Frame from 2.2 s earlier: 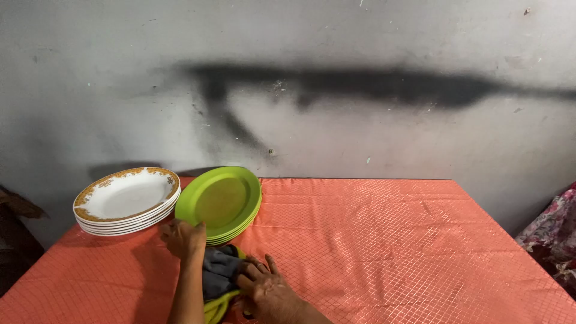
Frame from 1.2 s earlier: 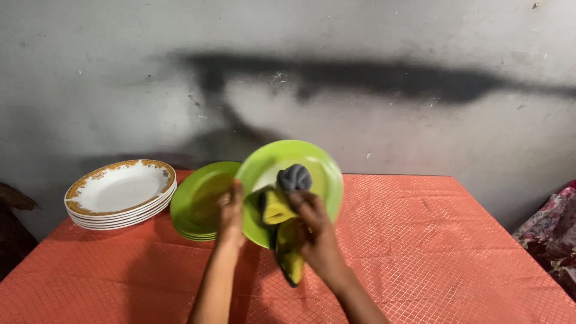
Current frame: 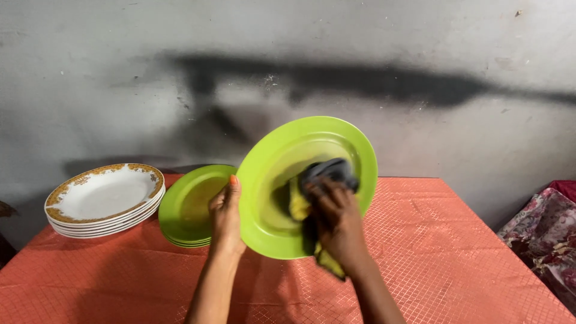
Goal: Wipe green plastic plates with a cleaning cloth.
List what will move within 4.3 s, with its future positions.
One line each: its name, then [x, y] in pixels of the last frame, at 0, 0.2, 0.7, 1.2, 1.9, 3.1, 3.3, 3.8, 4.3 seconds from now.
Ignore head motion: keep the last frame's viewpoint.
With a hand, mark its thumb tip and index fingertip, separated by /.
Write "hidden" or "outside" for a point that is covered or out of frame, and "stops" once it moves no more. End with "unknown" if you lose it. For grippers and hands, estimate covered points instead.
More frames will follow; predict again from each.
gray and yellow cleaning cloth: [322, 198] [367, 190] [274, 232] [352, 189] [387, 203] [293, 209] [345, 180] [313, 212] [350, 196]
green oval plastic plate: [306, 187] [320, 215] [301, 173] [336, 225] [322, 190] [294, 176] [299, 181] [322, 229] [308, 178]
left hand: [235, 179]/[243, 196] [257, 187]/[269, 201] [220, 178]/[219, 205] [274, 185]/[279, 208] [262, 192]/[260, 181] [206, 173]/[230, 184] [205, 174]/[237, 181] [271, 194]/[283, 214] [222, 183]/[240, 207]
right hand: [311, 209]/[307, 186] [346, 192]/[365, 164] [273, 250]/[257, 234] [334, 195]/[345, 161] [353, 205]/[368, 188] [277, 249]/[271, 233] [341, 204]/[337, 178] [285, 240]/[279, 213] [338, 205]/[347, 178]

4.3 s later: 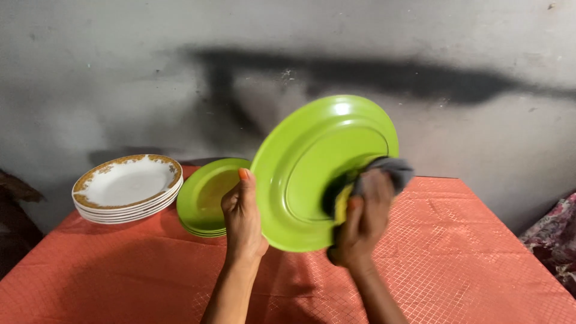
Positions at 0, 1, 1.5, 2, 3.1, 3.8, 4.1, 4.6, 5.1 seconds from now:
gray and yellow cleaning cloth: [367, 193] [393, 225] [310, 209] [342, 206] [366, 205] [366, 205] [428, 222] [425, 231] [414, 238]
green oval plastic plate: [324, 174] [356, 145] [299, 170] [326, 206] [334, 224] [324, 178] [398, 191] [404, 212] [400, 204]
left hand: [239, 175]/[257, 200] [242, 175]/[248, 197] [253, 168]/[250, 172] [260, 163]/[279, 181] [284, 170]/[303, 192] [244, 179]/[243, 192] [203, 211]/[172, 208] [208, 201]/[186, 202] [202, 220]/[182, 215]
right hand: [354, 202]/[365, 175] [388, 190]/[392, 174] [306, 230]/[285, 206] [325, 206]/[327, 172] [348, 194]/[349, 166] [357, 219]/[349, 201] [410, 216]/[406, 203] [419, 216]/[413, 208] [385, 233]/[389, 210]

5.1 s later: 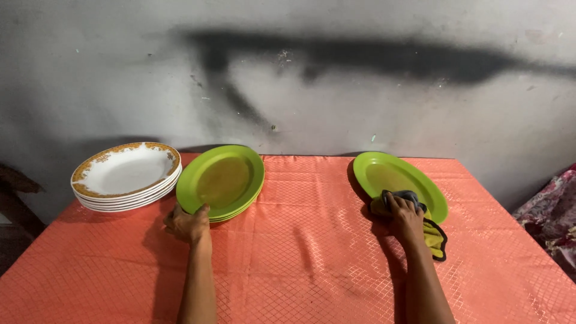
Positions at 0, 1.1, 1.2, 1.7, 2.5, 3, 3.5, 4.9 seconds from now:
gray and yellow cleaning cloth: [412, 219] [392, 204] [385, 190] [323, 191] [353, 191] [396, 194] [314, 206] [425, 202]
green oval plastic plate: [400, 186] [411, 193] stops
green oval plate with painted numbers: [220, 180] [225, 180] [247, 178] [341, 188] [373, 201] [364, 203] [348, 167] [354, 172]
left hand: [204, 207]/[184, 203] [188, 184]/[178, 185] [195, 171]/[192, 172] [274, 168]/[284, 187] [306, 178]/[318, 187] [304, 189]/[315, 195] [262, 172]/[274, 186] [278, 177]/[277, 182]
right hand: [384, 214]/[388, 193] [399, 189]/[398, 173] [394, 176]/[401, 161] [285, 210]/[291, 175] [324, 190]/[319, 172] [420, 161]/[425, 154] [300, 219]/[286, 182] [418, 172]/[422, 172]

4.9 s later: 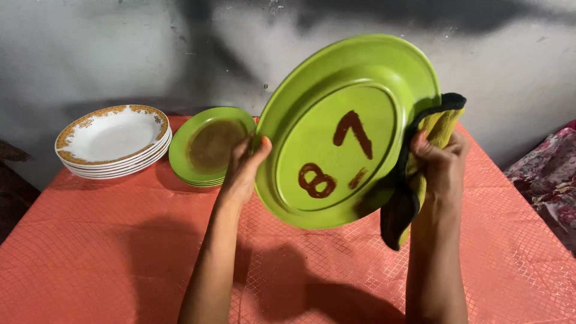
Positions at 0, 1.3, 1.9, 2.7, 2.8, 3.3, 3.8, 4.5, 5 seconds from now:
gray and yellow cleaning cloth: [419, 162] [313, 147] [373, 137] [325, 160] [378, 141] [335, 150] [360, 168] [377, 135] [292, 176]
green oval plate with painted numbers: [347, 132] [260, 95] [354, 151] [335, 120] [369, 150] [301, 91] [308, 90] [278, 110] [275, 111]
left hand: [268, 139]/[268, 144] [173, 120]/[200, 128] [310, 152]/[320, 165] [273, 140]/[286, 147] [310, 157]/[321, 171] [235, 131]/[238, 156] [266, 128]/[272, 102] [223, 129]/[235, 137] [210, 123]/[223, 134]
right hand: [414, 131]/[417, 131] [302, 199]/[285, 172] [342, 144]/[347, 112] [286, 193]/[285, 160] [348, 163]/[349, 127] [308, 186]/[324, 140] [373, 153]/[354, 144] [369, 141]/[377, 129] [291, 199]/[263, 190]

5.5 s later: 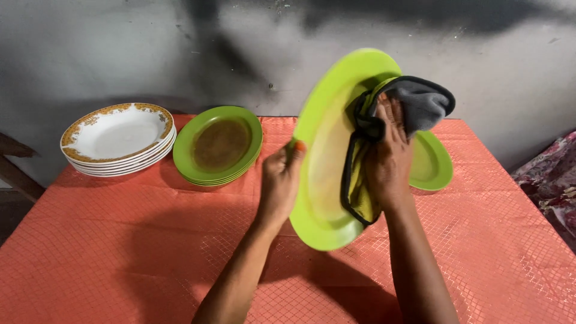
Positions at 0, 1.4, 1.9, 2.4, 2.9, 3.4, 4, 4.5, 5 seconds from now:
gray and yellow cleaning cloth: [392, 131] [292, 174] [369, 143] [290, 186] [396, 156] [351, 142] [340, 149] [405, 173] [425, 198]
green oval plate with painted numbers: [347, 148] [287, 106] [333, 159] [293, 140] [309, 131] [318, 168] [255, 137] [391, 73] [432, 148]
left hand: [298, 146]/[301, 170] [220, 127]/[240, 143] [282, 140]/[290, 163] [217, 122]/[242, 129] [228, 125]/[236, 134] [273, 135]/[278, 165] [153, 123]/[181, 129] [193, 126]/[216, 127] [200, 167]/[174, 170]
right hand: [360, 133]/[375, 105] [273, 198]/[263, 177] [338, 145]/[346, 108] [284, 209]/[272, 181] [385, 138]/[399, 132] [317, 167]/[329, 122] [327, 171]/[320, 150] [421, 135]/[444, 129] [448, 165]/[466, 175]

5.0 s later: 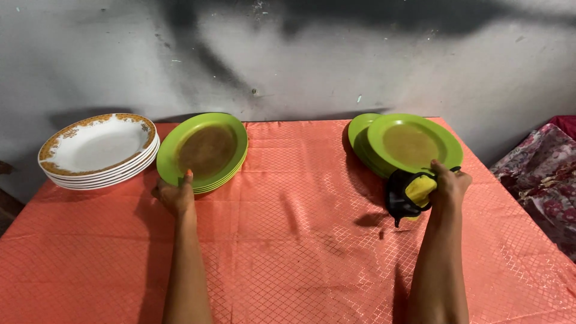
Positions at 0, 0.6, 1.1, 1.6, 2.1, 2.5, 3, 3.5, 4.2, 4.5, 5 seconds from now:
gray and yellow cleaning cloth: [412, 193] [412, 194] [414, 202] [459, 142] [316, 165] [347, 181] [297, 167] [357, 143] [382, 139] [359, 154] [367, 169]
green oval plate with painted numbers: [414, 144] [398, 146] [393, 148] [386, 145] stops
green oval plate with dark stain: [203, 150] [203, 150] [202, 150] [196, 146] [290, 159] [328, 178] [318, 154] [340, 176] [337, 173] [349, 198] [327, 167]
left hand: [189, 173]/[163, 177] [189, 176]/[159, 177] [184, 179]/[164, 177] [173, 170]/[146, 159] [217, 133]/[219, 130] [249, 134]/[253, 130] [241, 134]/[255, 147] [271, 139]/[275, 161] [275, 137]/[280, 159] [316, 158]/[322, 166] [283, 142]/[291, 127]
right hand: [433, 161]/[450, 170] [439, 157]/[437, 172] [423, 175]/[436, 178] [471, 127]/[496, 112] [318, 164]/[328, 133] [321, 186]/[316, 164] [274, 195]/[272, 180] [326, 144]/[328, 125] [358, 135]/[361, 115] [326, 154]/[325, 137] [396, 120]/[392, 141]

